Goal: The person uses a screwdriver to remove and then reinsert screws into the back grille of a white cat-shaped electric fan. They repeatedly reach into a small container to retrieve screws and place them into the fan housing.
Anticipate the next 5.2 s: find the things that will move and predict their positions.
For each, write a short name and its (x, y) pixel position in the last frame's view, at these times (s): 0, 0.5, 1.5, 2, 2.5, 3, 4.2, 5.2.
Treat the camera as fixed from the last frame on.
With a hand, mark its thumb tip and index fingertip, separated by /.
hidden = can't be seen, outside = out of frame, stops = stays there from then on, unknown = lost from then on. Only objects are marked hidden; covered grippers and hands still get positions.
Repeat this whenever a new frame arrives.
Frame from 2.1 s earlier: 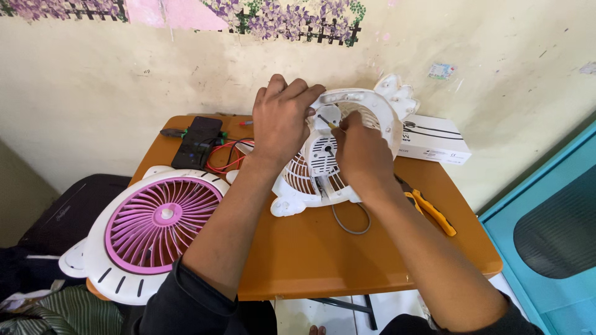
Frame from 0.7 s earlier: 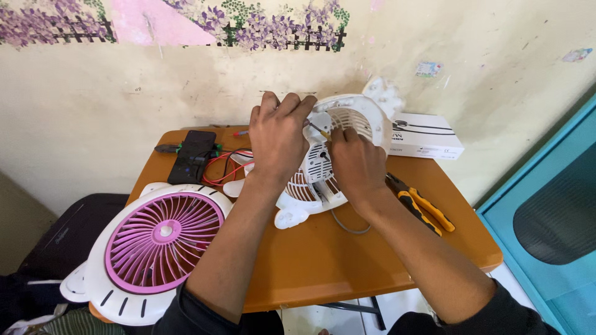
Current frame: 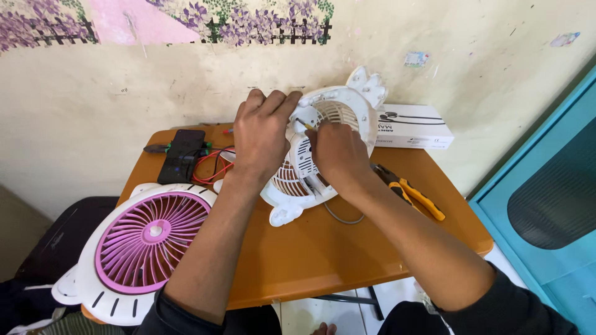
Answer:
left hand: (277, 126)/(297, 94) (279, 126)/(298, 95) (281, 126)/(298, 97) (279, 125)/(297, 99) (285, 127)/(298, 98) (288, 126)/(301, 97) (284, 124)/(295, 105) (282, 124)/(291, 107)
right hand: (311, 136)/(323, 144) (317, 122)/(326, 137) (310, 134)/(325, 145) (310, 128)/(316, 145) (310, 126)/(318, 138) (309, 139)/(325, 139) (320, 149)/(322, 135) (303, 140)/(317, 146)

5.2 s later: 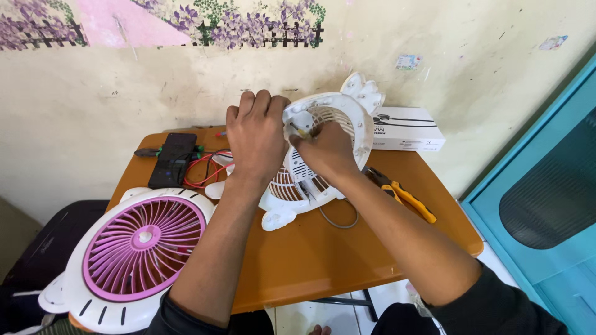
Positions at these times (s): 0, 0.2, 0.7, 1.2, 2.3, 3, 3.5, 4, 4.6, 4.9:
small yellow screwdriver: (302, 133) (299, 130) (301, 131) (298, 131) (334, 144) (318, 134) (318, 136) (315, 135) stops
right hand: (297, 141)/(311, 146) (311, 144)/(311, 132) (301, 139)/(312, 141) (296, 134)/(305, 139) (331, 154)/(335, 142) (332, 151)/(330, 137) (323, 133)/(323, 141) (321, 153)/(329, 154) (324, 146)/(328, 141) (318, 129)/(327, 139)

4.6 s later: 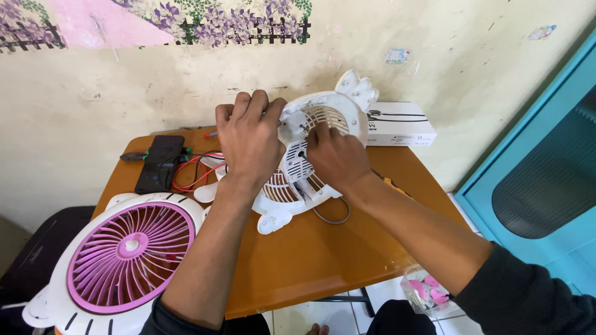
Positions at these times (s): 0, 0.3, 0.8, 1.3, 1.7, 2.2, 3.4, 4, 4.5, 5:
small yellow screwdriver: (307, 133) (309, 131) (311, 133) (327, 151) (336, 197) (334, 204) stops
left hand: (270, 128)/(281, 105) (274, 127)/(283, 103) (277, 124)/(284, 107) (268, 119)/(280, 98) (267, 162)/(280, 129) (293, 217)/(293, 210) (302, 207)/(299, 197) (311, 169)/(312, 157) (315, 165)/(312, 162) (315, 164)/(308, 167)
right hand: (318, 146)/(322, 140) (311, 128)/(321, 139) (320, 151)/(321, 143) (325, 157)/(334, 155) (334, 202)/(336, 188) (333, 209)/(333, 194) (333, 210)/(336, 199) stops

